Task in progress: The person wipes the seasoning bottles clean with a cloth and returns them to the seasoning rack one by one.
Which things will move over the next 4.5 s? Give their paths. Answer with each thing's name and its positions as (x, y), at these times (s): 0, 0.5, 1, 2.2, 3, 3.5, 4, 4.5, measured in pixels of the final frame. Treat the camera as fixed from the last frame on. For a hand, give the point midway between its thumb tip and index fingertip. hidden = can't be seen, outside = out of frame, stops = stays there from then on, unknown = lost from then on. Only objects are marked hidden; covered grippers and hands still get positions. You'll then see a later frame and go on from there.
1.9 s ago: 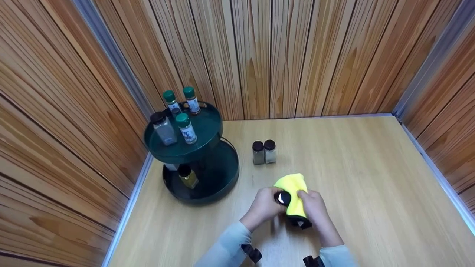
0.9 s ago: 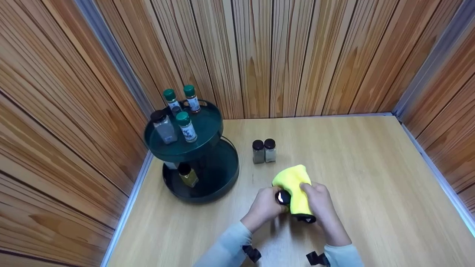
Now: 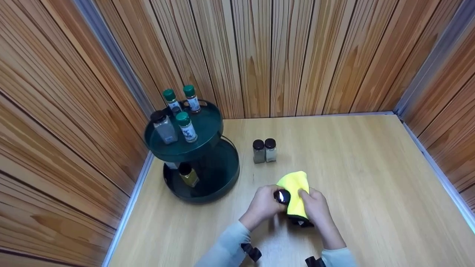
black-capped bottle of orange spice: (282, 199) (281, 190) (283, 190) (284, 190) (280, 189) (281, 186) (269, 184) (253, 179)
left hand: (289, 201) (290, 192) (289, 187) (288, 186) (285, 186) (286, 182) (276, 180) (261, 174)
right hand: (303, 193) (302, 193) (306, 190) (310, 187) (314, 188) (308, 192) stops

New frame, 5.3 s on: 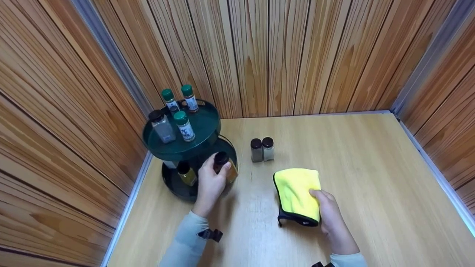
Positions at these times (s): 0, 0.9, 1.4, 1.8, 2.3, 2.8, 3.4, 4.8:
black-capped bottle of orange spice: (226, 167) (216, 166) (217, 158) stops
left hand: (230, 159) (220, 159) (222, 152) (222, 151) (218, 150) (219, 150) (240, 142) (261, 147)

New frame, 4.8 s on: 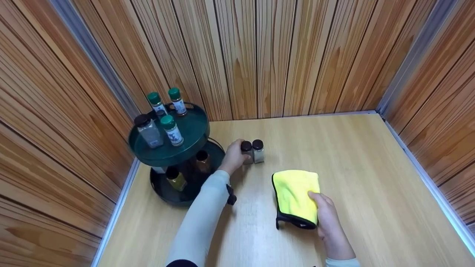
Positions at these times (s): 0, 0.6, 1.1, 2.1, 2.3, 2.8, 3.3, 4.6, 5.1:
yellow cloth with black trim: (296, 198) (296, 198) (299, 197) (303, 192) (302, 190) (297, 186) (290, 183) (267, 184) (264, 185)
black-capped bottle of gray-brown spice: (247, 153) (244, 151) (246, 158) (264, 190) (265, 191) (267, 194) (268, 195) hidden (261, 197)
left hand: (251, 150) (249, 149) (252, 157) (271, 188) (272, 191) (274, 194) (274, 195) (267, 190) (270, 196)
right hand: (310, 194) (311, 193) (313, 193) (317, 189) (315, 187) (307, 183) (296, 181) (264, 191) (270, 186)

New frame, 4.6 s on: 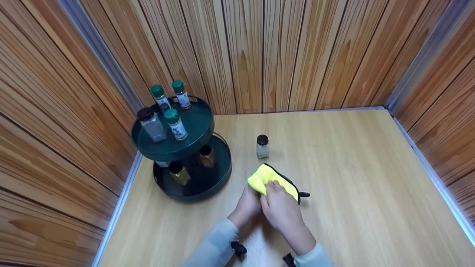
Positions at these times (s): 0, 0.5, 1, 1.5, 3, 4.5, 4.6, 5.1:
yellow cloth with black trim: (272, 181) (269, 182) (271, 182) (269, 180) (281, 183) (286, 188) stops
left hand: (271, 187) (275, 192) (273, 186) (272, 185) (278, 191) stops
right hand: (269, 188) (275, 183) (268, 194) (268, 186) (287, 183) (294, 187) stops

